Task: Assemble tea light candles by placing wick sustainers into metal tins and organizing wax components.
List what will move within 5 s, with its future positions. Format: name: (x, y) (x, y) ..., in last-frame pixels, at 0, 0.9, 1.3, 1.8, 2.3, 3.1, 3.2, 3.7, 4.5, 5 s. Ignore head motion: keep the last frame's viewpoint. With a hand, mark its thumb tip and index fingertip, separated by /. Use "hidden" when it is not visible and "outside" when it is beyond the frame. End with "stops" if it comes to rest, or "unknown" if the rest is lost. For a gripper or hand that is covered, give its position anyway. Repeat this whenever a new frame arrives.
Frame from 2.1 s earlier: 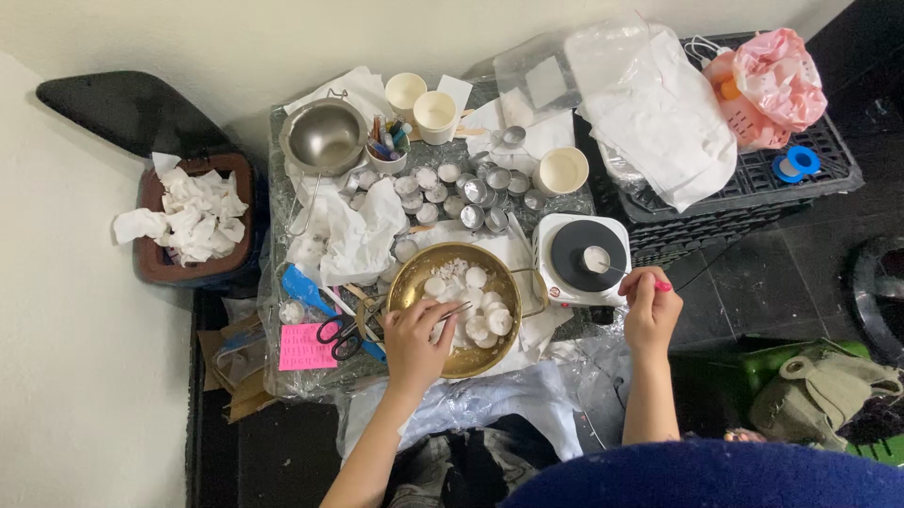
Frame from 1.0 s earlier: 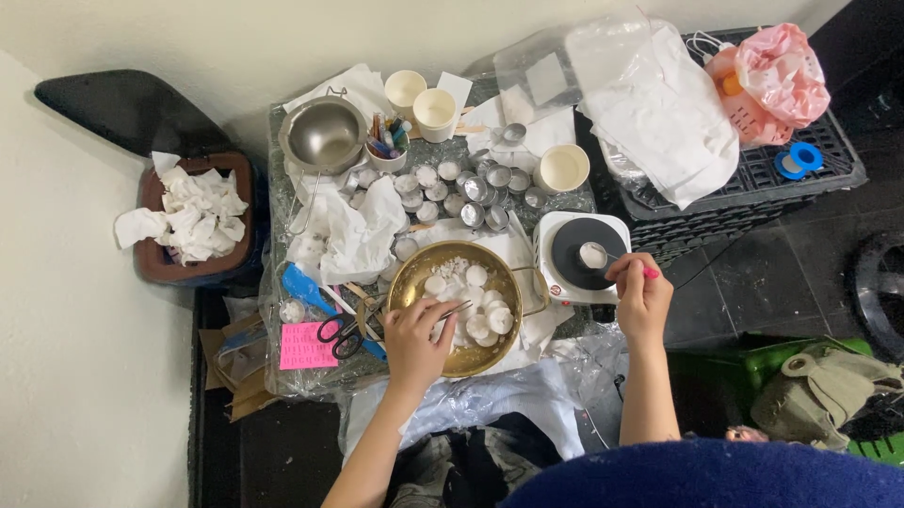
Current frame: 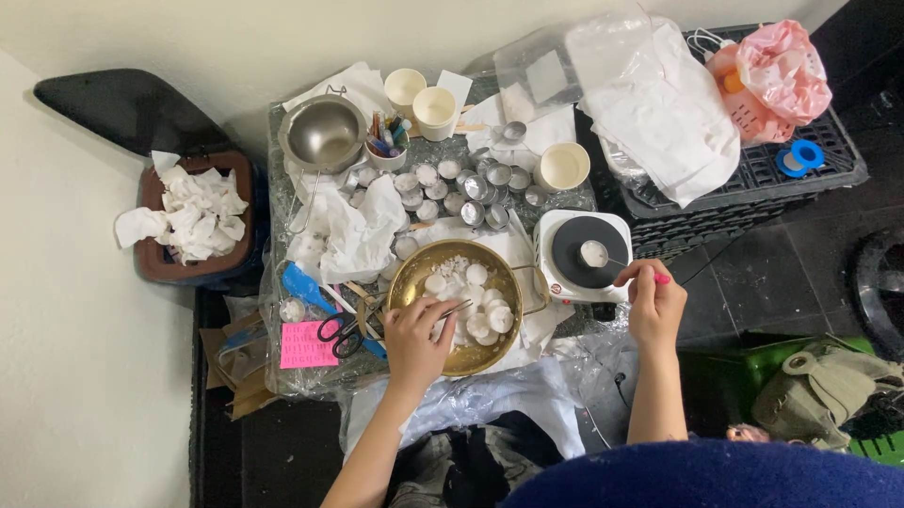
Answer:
metal tweezers: (455, 309) (476, 299) (557, 260) (589, 254) stops
left hand: (456, 315)/(455, 304) (476, 307)/(475, 296) (554, 267)/(553, 259) (585, 257)/(585, 251) (580, 249)/(579, 253) stops
right hand: (647, 263)/(623, 275) (652, 260)/(628, 274) (644, 249)/(620, 261) stops

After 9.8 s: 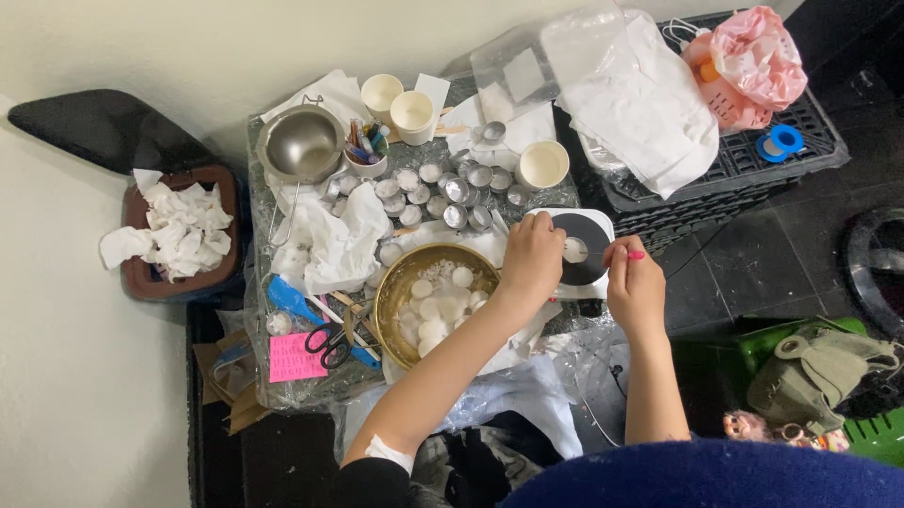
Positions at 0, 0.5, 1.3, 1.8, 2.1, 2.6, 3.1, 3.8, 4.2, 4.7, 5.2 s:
pink-handled metal pick: (620, 254) (620, 261) (626, 260) (582, 294) (503, 317) (514, 311) (493, 321) (525, 325) (617, 259) (607, 261) (608, 264)
metal tweezers: (568, 247) (570, 245) (562, 248) (488, 276) (442, 298) (434, 305) (436, 310) (432, 304) (421, 321) stops
left hand: (553, 245)/(555, 246) (558, 242)/(560, 244) (556, 250)/(555, 245) (487, 284)/(488, 274) (435, 303)/(434, 295) (431, 310)/(430, 304) (433, 313)/(432, 307) (430, 314)/(427, 303) (430, 322)/(427, 312) stops
right hand: (619, 246)/(608, 256) (617, 252)/(605, 264) (628, 250)/(610, 259) (592, 291)/(580, 289) (511, 318)/(499, 315) (523, 310)/(510, 309) (496, 323)/(486, 315) (522, 322)/(515, 317) (621, 254)/(610, 255) (605, 255)/(597, 258) (605, 258)/(596, 260)

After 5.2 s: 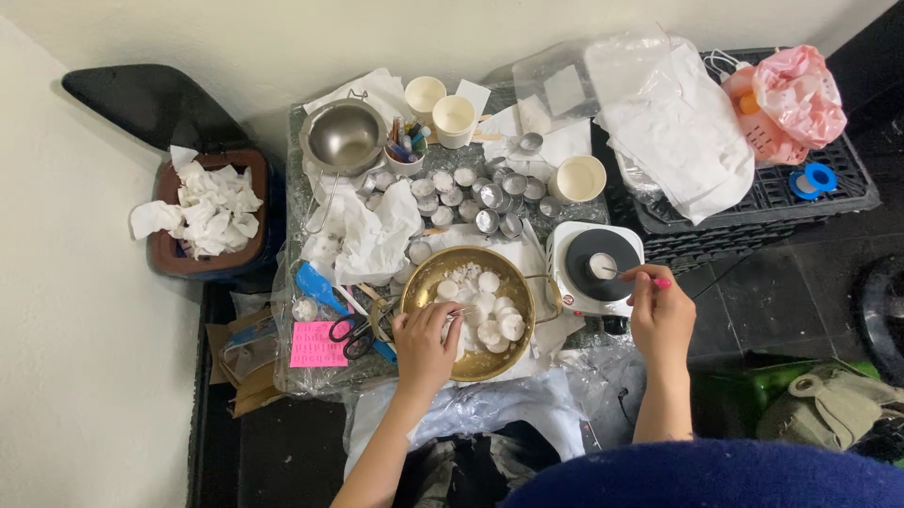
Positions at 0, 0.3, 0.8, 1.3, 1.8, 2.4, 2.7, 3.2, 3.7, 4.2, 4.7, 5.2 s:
pink-handled metal pick: (643, 278) (645, 276) (646, 276) (644, 276) (648, 290) (573, 330) (550, 320) (506, 320) (487, 321) (489, 318) (484, 327) (488, 315)
metal tweezers: (453, 315) (454, 315) (455, 314) (454, 315) (454, 289) (468, 172) (441, 201) (415, 264) (435, 308) (423, 309) (408, 313) (414, 303)
aluminium tea light tin: (469, 210) (469, 210) (469, 210) (469, 210) (469, 210) (462, 225) (459, 233) (450, 286) (462, 297) (469, 314) stops
left hand: (460, 317)/(457, 309) (460, 318)/(458, 308) (460, 318)/(458, 310) (461, 318)/(459, 309) (455, 296)/(456, 287) (480, 188)/(463, 178) (473, 227)/(454, 222) (438, 278)/(449, 278) (462, 306)/(447, 306) (475, 332)/(440, 325) (470, 337)/(431, 322) (473, 334)/(432, 320)
right hand: (641, 272)/(630, 273) (645, 272)/(633, 276) (644, 269)/(636, 272) (642, 271)/(633, 273) (643, 284)/(639, 277) (574, 327)/(567, 318) (552, 327)/(553, 322) (510, 331)/(507, 318) (498, 332)/(491, 317) (500, 328)/(493, 315) (496, 333)/(486, 321) (508, 329)/(497, 315)

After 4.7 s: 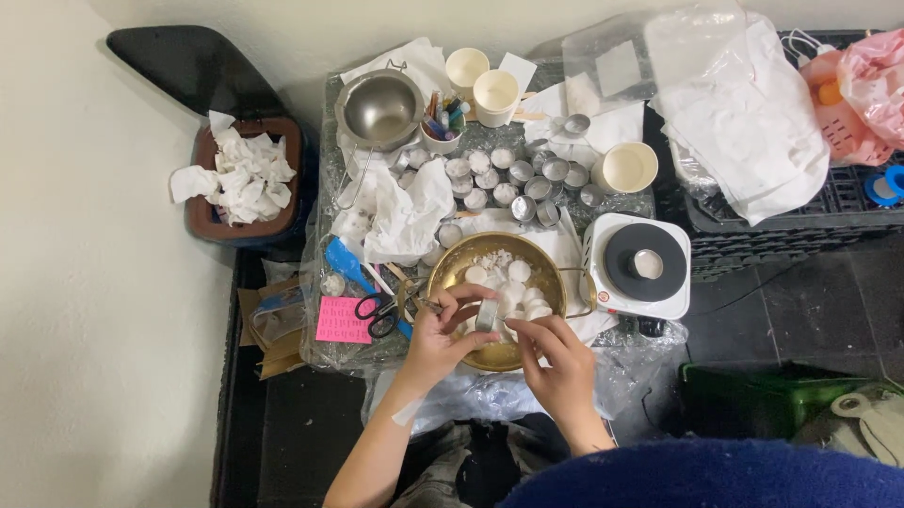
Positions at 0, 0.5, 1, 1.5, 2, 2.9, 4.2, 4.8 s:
pink-handled metal pick: (508, 326) (514, 314) (526, 308) (528, 306) (526, 312) (512, 326) (514, 335) (516, 337)
metal tweezers: (431, 305) (437, 296) (437, 296) (428, 285) (444, 291) (455, 300) (451, 304) (459, 302)
aluminium tea light tin: (487, 316) (492, 314) (486, 311) (471, 303) (474, 314) (490, 310) (490, 314) (496, 319)
left hand: (493, 335)/(454, 316) (496, 333)/(455, 314) (486, 327)/(456, 313) (464, 312)/(464, 286) (473, 318)/(487, 301) (484, 316)/(489, 295) (490, 325)/(484, 315) (489, 328)/(491, 318)
right hand: (520, 333)/(511, 321) (533, 330)/(523, 315) (544, 321)/(535, 308) (537, 322)/(530, 301) (522, 314)/(532, 320) (516, 334)/(516, 327) (521, 339)/(523, 333) (521, 340)/(524, 338)

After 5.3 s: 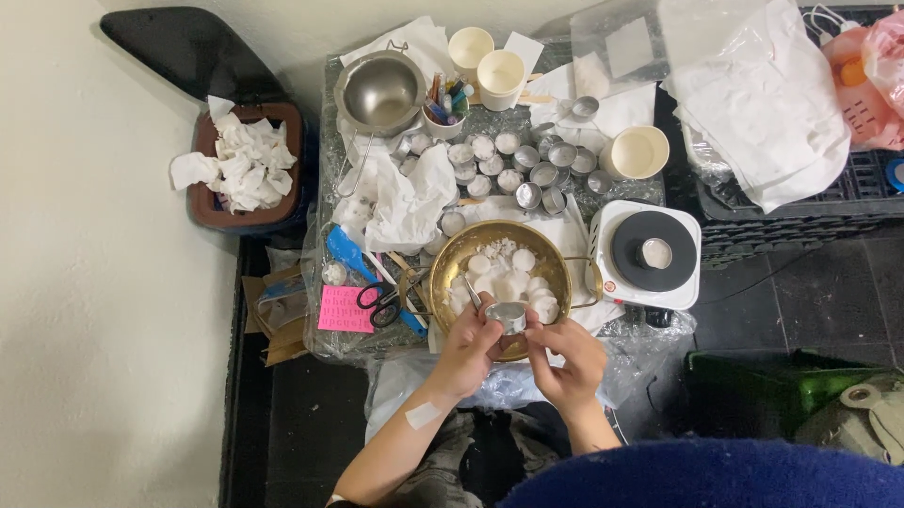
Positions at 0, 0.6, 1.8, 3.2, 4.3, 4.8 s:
pink-handled metal pick: (525, 332) (526, 329) (531, 324) (514, 312) (524, 313) (525, 313)
aluminium tea light tin: (506, 317) (504, 320) (497, 318) (488, 303) (503, 307) (502, 311)
left hand: (492, 321)/(497, 311) (504, 331)/(501, 317) (500, 335)/(487, 322) (478, 312)/(491, 285) (490, 317)/(500, 299) (489, 321)/(493, 310)
right hand: (532, 332)/(534, 332) (532, 332)/(533, 331) (539, 331)/(542, 323) (521, 315)/(521, 304) (531, 313)/(531, 308) (534, 315)/(533, 310)

